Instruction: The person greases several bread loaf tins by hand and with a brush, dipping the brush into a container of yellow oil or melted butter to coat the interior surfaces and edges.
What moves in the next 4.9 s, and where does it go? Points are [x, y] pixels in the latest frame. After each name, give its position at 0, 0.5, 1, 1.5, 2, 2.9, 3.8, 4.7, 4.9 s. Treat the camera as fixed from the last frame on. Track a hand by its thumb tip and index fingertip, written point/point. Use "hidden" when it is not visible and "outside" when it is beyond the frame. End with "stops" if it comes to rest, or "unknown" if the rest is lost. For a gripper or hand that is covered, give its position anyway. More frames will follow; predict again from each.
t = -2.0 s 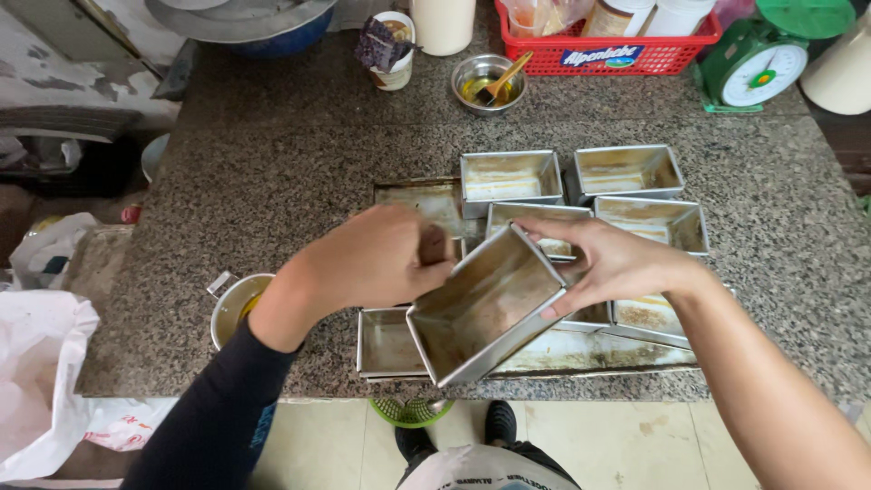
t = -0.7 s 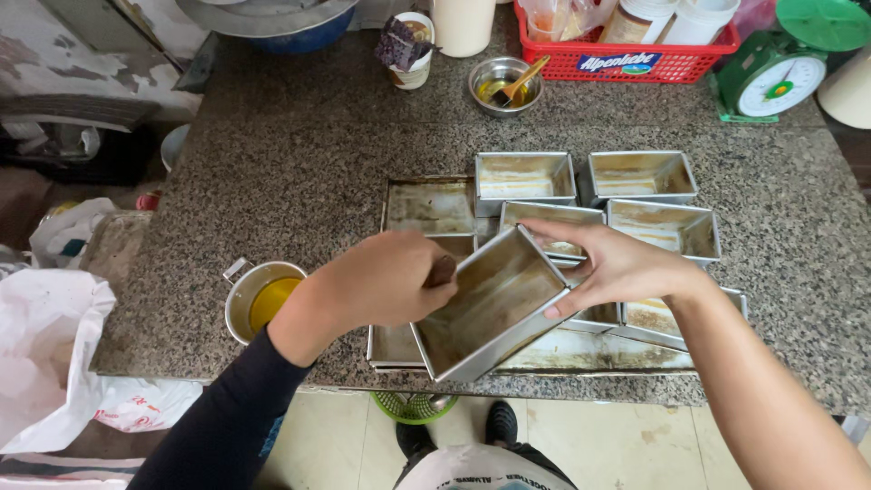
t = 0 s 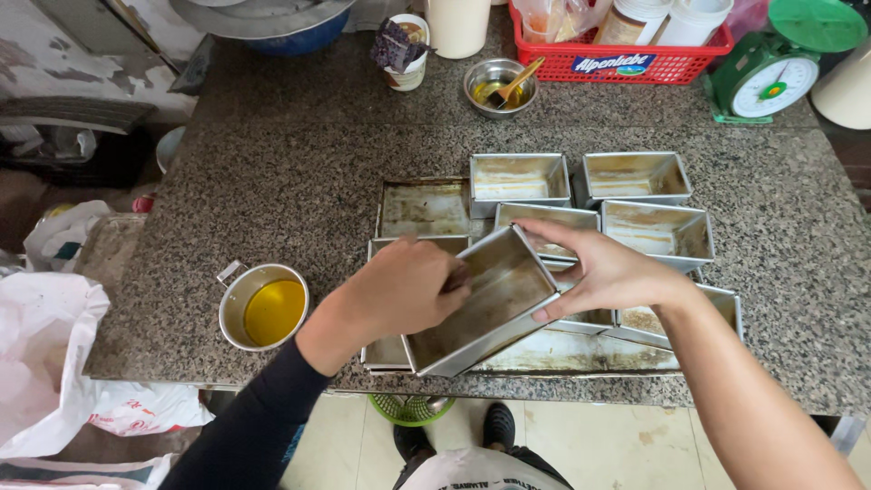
metal loaf tin: [479, 302] [467, 306] [471, 299] [476, 301] [464, 299] [453, 293] [462, 278] [424, 156] [405, 179]
pastry brush with dark wooden handle: [456, 278] [478, 275] [469, 244] [459, 275] [427, 256] [377, 300] [336, 271] [303, 184] [305, 211]
left hand: [467, 290]/[467, 287] [496, 281]/[499, 272] [493, 255]/[494, 246] [479, 284]/[479, 276] [453, 263]/[455, 257] [398, 304]/[401, 293] [350, 284]/[352, 280] [323, 181]/[325, 170] [317, 208]/[315, 200]
right hand: [539, 321]/[510, 222] [525, 321]/[501, 222] [527, 315]/[516, 224] [527, 318]/[512, 223] [519, 318]/[505, 228] [495, 318]/[485, 218] [498, 305]/[492, 197] [465, 182]/[452, 85] [435, 199]/[428, 130]

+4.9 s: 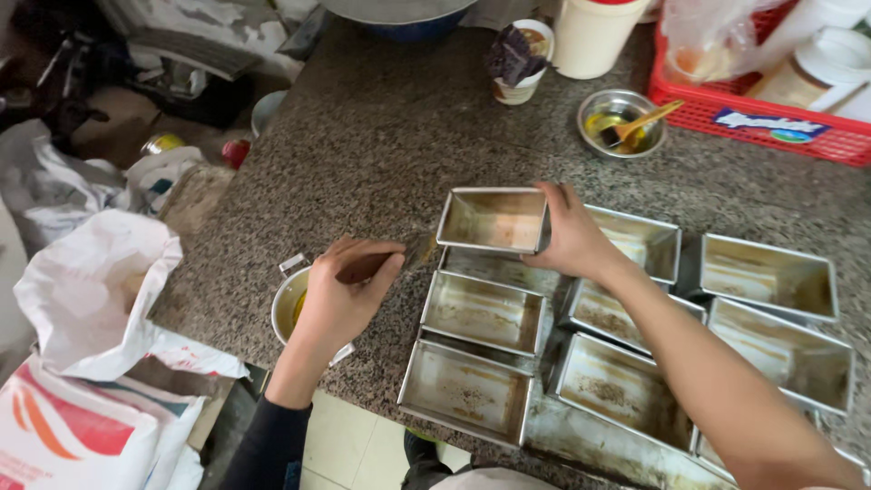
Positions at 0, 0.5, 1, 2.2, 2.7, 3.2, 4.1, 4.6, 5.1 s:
metal loaf tin: [493, 222] [497, 246] stops
metal loaf tin: [626, 392] [626, 392] [635, 391] [460, 274] [448, 285] [445, 278] [528, 309] [568, 311] [576, 321]
pastry brush with dark wooden handle: [385, 261] [402, 276] [565, 365] [268, 326] [286, 312] [227, 317] [529, 395] [603, 432] [615, 439]
left hand: [398, 261]/[399, 250] [421, 275]/[424, 258] [577, 374]/[584, 353] [277, 326]/[274, 324] [300, 315]/[291, 316] [238, 323]/[244, 315] [556, 407]/[556, 399] [638, 448]/[642, 433] [643, 445]/[630, 449]
right hand: [523, 259]/[536, 180] [550, 277]/[552, 197] [688, 470]/[737, 391] [450, 365]/[521, 282] [416, 356]/[495, 287] [411, 348]/[492, 281] [531, 435]/[640, 379] [572, 447]/[704, 404] [585, 461]/[732, 432]

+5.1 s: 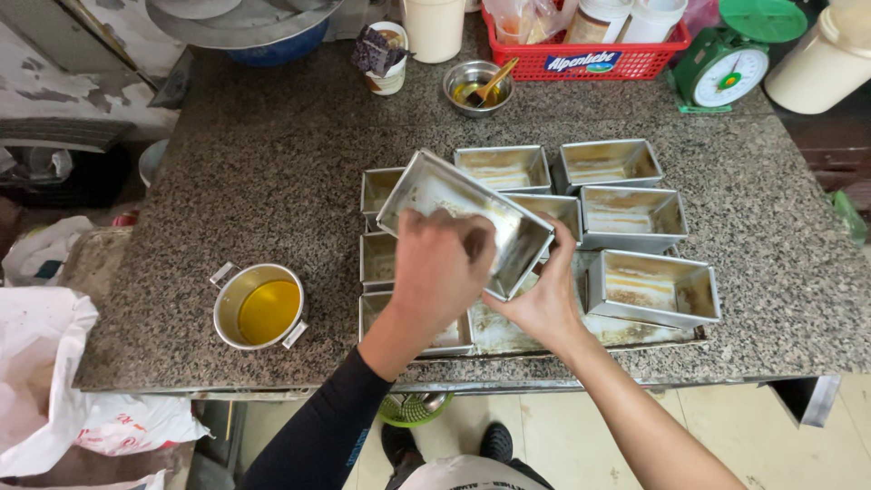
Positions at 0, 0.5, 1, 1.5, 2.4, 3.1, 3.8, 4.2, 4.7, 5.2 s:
metal loaf tin: [465, 223] [465, 219] [461, 212] [449, 209] [451, 216] [449, 221] [447, 238] [445, 238] [455, 238] [443, 236]
pastry brush with dark wooden handle: [475, 242] [469, 253] [405, 208] [459, 248] [411, 198] [385, 215] [417, 240] [444, 238] [432, 262] [419, 219]
left hand: [491, 236]/[488, 247] [487, 250]/[487, 256] [421, 208]/[420, 206] [486, 252]/[488, 242] [420, 190]/[415, 189] [400, 214]/[398, 206] [428, 228]/[427, 226] [455, 235]/[450, 231] [421, 255]/[436, 238] [435, 206]/[435, 212]
right hand: [479, 291]/[550, 215] [479, 285]/[551, 212] [470, 280]/[542, 208] [460, 280]/[535, 206] [458, 285]/[537, 211] [467, 287]/[534, 206] [478, 291]/[515, 186] [492, 298]/[516, 180] [504, 296]/[514, 180] [494, 288]/[512, 182]

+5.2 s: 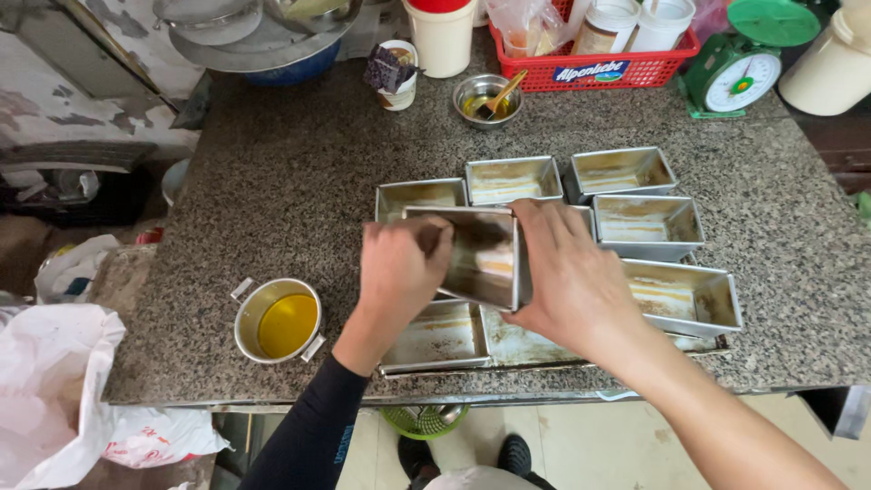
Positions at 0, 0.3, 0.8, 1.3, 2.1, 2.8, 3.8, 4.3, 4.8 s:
metal loaf tin: [460, 256] [448, 254] [449, 237] [425, 241] [373, 189] [318, 180] [223, 205] [349, 160] [443, 138]
pastry brush with dark wooden handle: [435, 240] [450, 242] [425, 238] [437, 267] [390, 236] [325, 261] [242, 293] [386, 277] [380, 253]
left hand: [451, 226]/[451, 232] [449, 229]/[443, 242] [428, 242]/[428, 244] [438, 265]/[439, 252] [410, 230]/[403, 204] [335, 277]/[333, 240] [251, 297]/[239, 269] [390, 296]/[386, 268] [399, 228]/[396, 205]
right hand: [512, 306]/[527, 202] [500, 305]/[518, 200] [498, 301]/[494, 196] [478, 303]/[475, 197] [409, 244]/[461, 204] [343, 242]/[399, 215] [284, 247]/[313, 211] [374, 229]/[433, 179] [453, 203]/[514, 138]

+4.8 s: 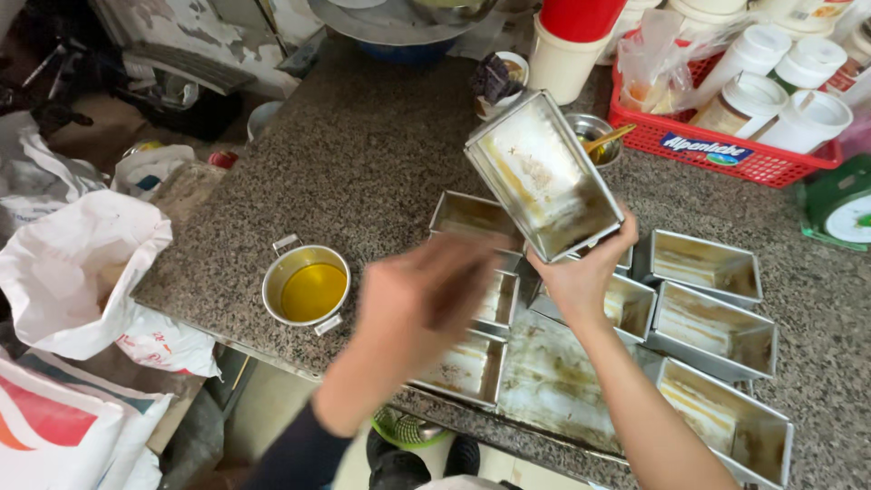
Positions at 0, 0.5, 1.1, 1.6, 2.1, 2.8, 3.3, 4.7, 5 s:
metal loaf tin: [543, 176] [428, 201] [406, 215] [400, 209] [400, 210] [541, 207] [621, 216] [675, 237] [676, 241]
pastry brush with dark wooden handle: [457, 289] [262, 260] [287, 271] [280, 288] [431, 263] [566, 295] [641, 265] [633, 283] [630, 295]
left hand: [486, 270]/[492, 246] [269, 253]/[267, 254] [301, 266]/[292, 278] [291, 285]/[293, 273] [429, 266]/[446, 239] [556, 290]/[576, 275] [634, 272]/[663, 252] [603, 280]/[615, 273] [597, 286]/[608, 284]
right hand: [526, 243]/[619, 203] [440, 256]/[495, 193] [421, 265]/[473, 203] [425, 261]/[465, 189] [452, 261]/[456, 200] [587, 268]/[617, 209] [659, 286]/[717, 228] [693, 308]/[767, 260] [700, 314]/[765, 262]

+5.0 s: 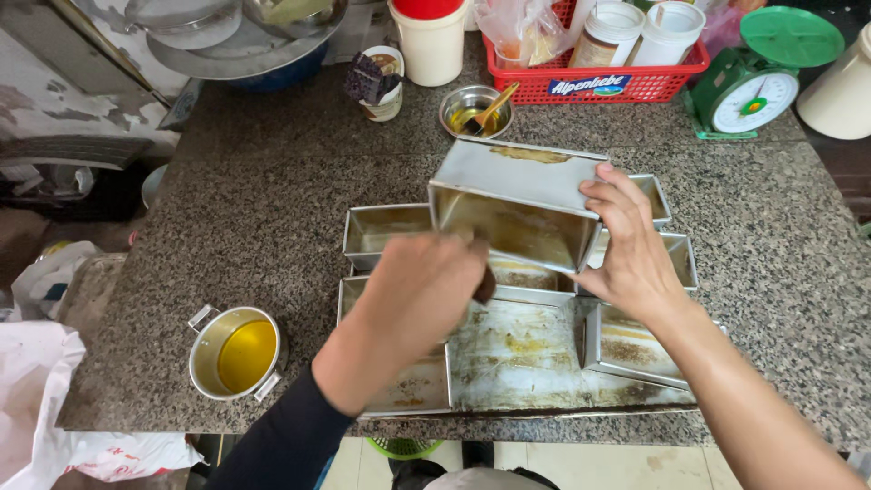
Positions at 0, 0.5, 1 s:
metal loaf tin: [517, 203] [481, 214] [488, 211]
pastry brush with dark wooden handle: [482, 272] [514, 301] [445, 248]
left hand: [448, 273]/[460, 268] [509, 298]/[536, 262] [435, 262]/[455, 234]
right hand: [567, 263]/[587, 203] [537, 271]/[565, 215] [533, 276]/[558, 219]

